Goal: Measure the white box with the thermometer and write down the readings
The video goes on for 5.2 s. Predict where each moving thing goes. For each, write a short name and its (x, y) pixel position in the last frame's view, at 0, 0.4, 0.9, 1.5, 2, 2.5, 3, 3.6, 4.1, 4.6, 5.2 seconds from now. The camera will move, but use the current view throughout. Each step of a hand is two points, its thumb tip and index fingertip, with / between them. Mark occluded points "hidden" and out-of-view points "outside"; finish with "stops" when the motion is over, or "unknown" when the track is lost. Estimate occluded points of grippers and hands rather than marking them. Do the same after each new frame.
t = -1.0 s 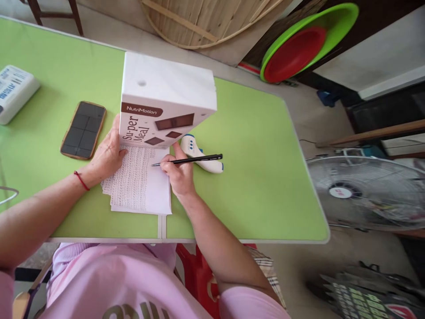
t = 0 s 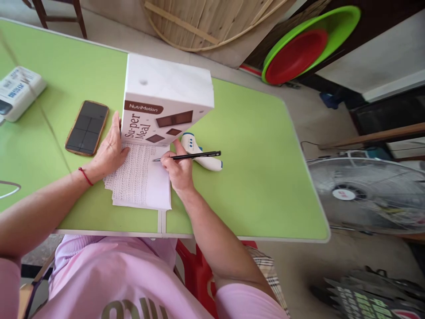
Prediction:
black pen: (188, 156) (197, 160) (187, 163) (186, 163) (184, 163) (184, 162) (185, 162) (186, 163) (187, 163) (188, 162) (191, 162)
left hand: (129, 149)/(126, 114) (150, 174)/(153, 172) (145, 189)/(146, 171) stops
right hand: (163, 159)/(164, 135) (168, 155)/(173, 154) (162, 156)/(165, 159) (161, 157)/(163, 162) (161, 157)/(163, 162) (162, 156)/(163, 161) (163, 156)/(165, 161) (165, 157)/(165, 162) (165, 156)/(166, 162) (166, 155)/(167, 161) (168, 154)/(169, 160)

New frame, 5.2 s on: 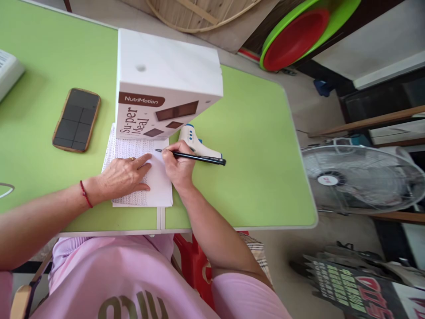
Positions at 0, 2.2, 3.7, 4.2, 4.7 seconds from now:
white Super Meal box: (164, 88) (164, 88) (164, 88) (170, 77) (160, 87)
white and blue infrared thermometer: (197, 144) (197, 144) (198, 144) (218, 132) (170, 153)
black pen: (191, 157) (148, 167) stops
right hand: (165, 148)/(167, 155) (172, 140)/(175, 152) (184, 150)/(197, 138) (194, 142)/(197, 136) (155, 161)/(154, 161)

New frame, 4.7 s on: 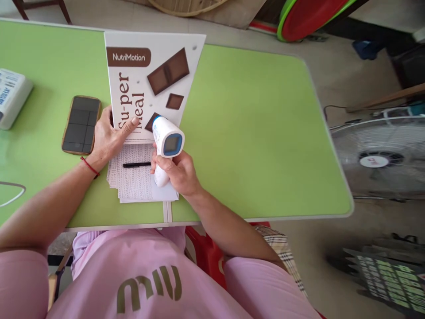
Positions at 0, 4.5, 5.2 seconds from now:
white and blue infrared thermometer: (165, 149) (207, 139) (207, 139)
black pen: (146, 164) (186, 149) (184, 151)
left hand: (138, 122)/(125, 111) (159, 176)/(160, 171) (152, 168)/(153, 162)
right hand: (154, 157)/(155, 157) (160, 144)/(164, 151) (159, 146)/(163, 151)

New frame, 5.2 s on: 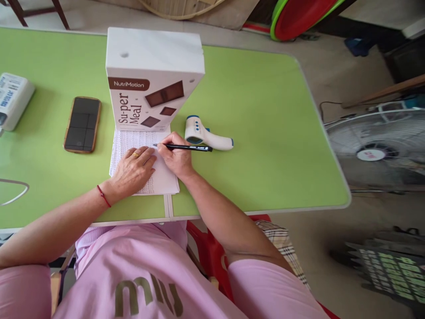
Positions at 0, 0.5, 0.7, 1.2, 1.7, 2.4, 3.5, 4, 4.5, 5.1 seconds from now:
white and blue infrared thermometer: (205, 135) (205, 135) (205, 135) (205, 135) (205, 135) (205, 135) (205, 135) (205, 135) (205, 135) (216, 117)
black pen: (183, 147) (184, 147) (184, 147) (184, 147) (186, 147) (188, 146) (187, 146) (160, 158) (142, 166) (142, 166)
left hand: (152, 165)/(153, 159) (152, 166)/(154, 160) (152, 166)/(154, 160) (151, 166)/(154, 159) (152, 165)/(155, 159) (151, 165)/(154, 160) (153, 171)/(155, 160) (136, 137)/(122, 128) unknown
right hand: (158, 143)/(162, 148) (160, 143)/(164, 149) (161, 143)/(165, 147) (161, 143)/(165, 148) (161, 142)/(167, 147) (164, 142)/(168, 147) (164, 141)/(168, 147) (166, 147)/(162, 148) (181, 146)/(173, 140) (197, 129)/(198, 125)

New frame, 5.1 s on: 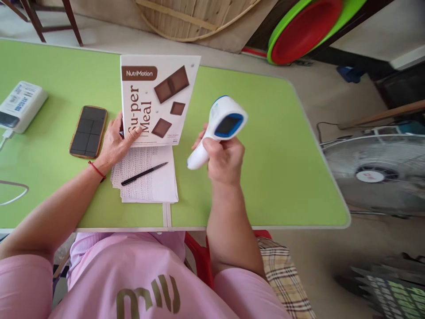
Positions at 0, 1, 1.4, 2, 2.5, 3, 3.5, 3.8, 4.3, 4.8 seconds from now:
white Super Meal box: (157, 99) (156, 98) (156, 99) (156, 98) (157, 95) (167, 102) (163, 98) stops
white and blue infrared thermometer: (216, 132) (170, 152) (170, 152) (170, 153) (177, 152) (202, 145) (205, 147) stops
black pen: (145, 173) (145, 173) (145, 173) (145, 173) (145, 173) (145, 173) (145, 171) (164, 165) (193, 151) (184, 153)
left hand: (142, 129)/(135, 119) (144, 132)/(135, 118) (145, 132)/(135, 119) (147, 138)/(135, 130) (145, 134)/(134, 124) (140, 137)/(131, 118) (133, 150)/(119, 155) (143, 152)/(138, 155) (148, 170)/(144, 150) (154, 175)/(148, 159)
right hand: (198, 141)/(199, 137) (161, 157)/(160, 160) (160, 157)/(159, 157) (160, 158)/(160, 157) (168, 157)/(169, 157) (194, 152)/(198, 144) (162, 163)/(157, 163) (175, 165)/(172, 168) (164, 151)/(168, 151) (162, 149)/(166, 154)

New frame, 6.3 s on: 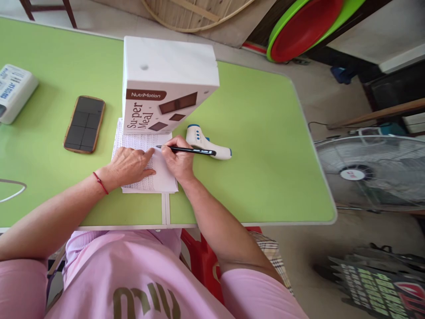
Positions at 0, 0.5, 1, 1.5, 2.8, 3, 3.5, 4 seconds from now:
white Super Meal box: (166, 86) (166, 86) (166, 86) (166, 86) (164, 80) (163, 79) (157, 82) (157, 82)
white and blue infrared thermometer: (205, 144) (205, 144) (205, 144) (205, 144) (203, 141) (202, 140) (171, 147) (166, 145)
black pen: (186, 150) (187, 150) (188, 149) (190, 150) (154, 166) stops
right hand: (164, 145)/(167, 150) (165, 146)/(168, 151) (165, 145)/(168, 150) (167, 145)/(169, 150) (198, 147)/(201, 131) (194, 148)/(200, 136) (160, 157)/(162, 159) (156, 152)/(158, 156)

